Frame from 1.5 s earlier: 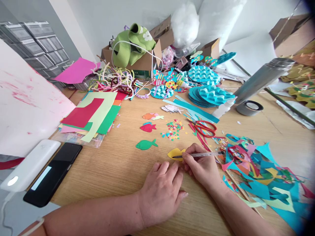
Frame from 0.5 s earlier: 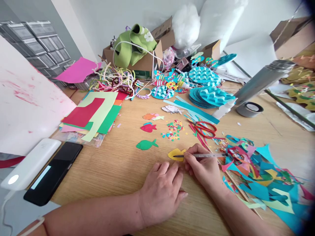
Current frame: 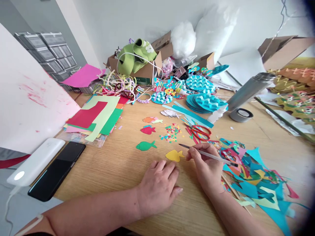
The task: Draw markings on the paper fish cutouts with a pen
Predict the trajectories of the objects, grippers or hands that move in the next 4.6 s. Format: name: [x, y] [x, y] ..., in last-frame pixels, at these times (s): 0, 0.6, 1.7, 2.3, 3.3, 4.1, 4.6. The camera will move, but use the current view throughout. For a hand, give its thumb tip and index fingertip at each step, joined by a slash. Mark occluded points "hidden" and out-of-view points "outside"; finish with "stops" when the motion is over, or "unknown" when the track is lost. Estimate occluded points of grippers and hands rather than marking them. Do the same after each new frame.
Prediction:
translucent pen with black tip: [207, 154] [199, 153] [198, 153] [187, 147] stops
left hand: [183, 189]/[179, 171] [180, 183]/[179, 172] [177, 178]/[176, 162] [173, 174]/[175, 164] [175, 175]/[176, 163] stops
right hand: [189, 146]/[194, 150] [185, 148]/[188, 148] [183, 150]/[186, 152] [177, 145]/[181, 149] [175, 147]/[180, 152] stops

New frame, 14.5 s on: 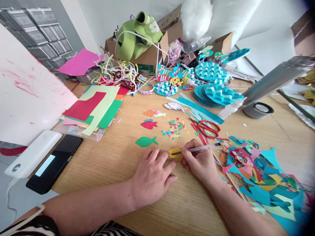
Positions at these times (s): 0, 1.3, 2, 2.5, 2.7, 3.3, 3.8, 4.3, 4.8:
right hand: [180, 151]/[185, 153] [180, 152]/[184, 154] [179, 149]/[185, 153] [177, 146]/[184, 151] stops

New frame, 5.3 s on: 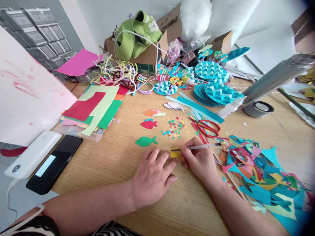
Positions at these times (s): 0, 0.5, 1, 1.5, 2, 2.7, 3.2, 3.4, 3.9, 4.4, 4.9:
right hand: [178, 145]/[185, 150] [178, 147]/[185, 150] [179, 148]/[185, 151] [179, 149]/[185, 152] [180, 150]/[185, 153] [180, 152]/[184, 153] [179, 152]/[183, 154] [179, 148]/[185, 151] [178, 146]/[184, 150] stops

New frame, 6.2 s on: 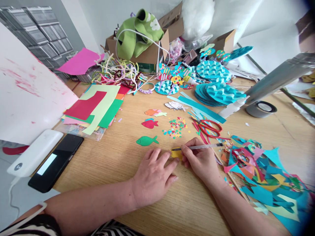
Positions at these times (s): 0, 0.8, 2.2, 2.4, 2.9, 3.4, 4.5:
translucent pen with black tip: [197, 147] [197, 147] [204, 148] [205, 149] [197, 149] stops
right hand: [178, 146]/[185, 150] [181, 148]/[187, 150] [186, 142]/[189, 147] [186, 143]/[190, 148] [179, 147]/[186, 151] stops

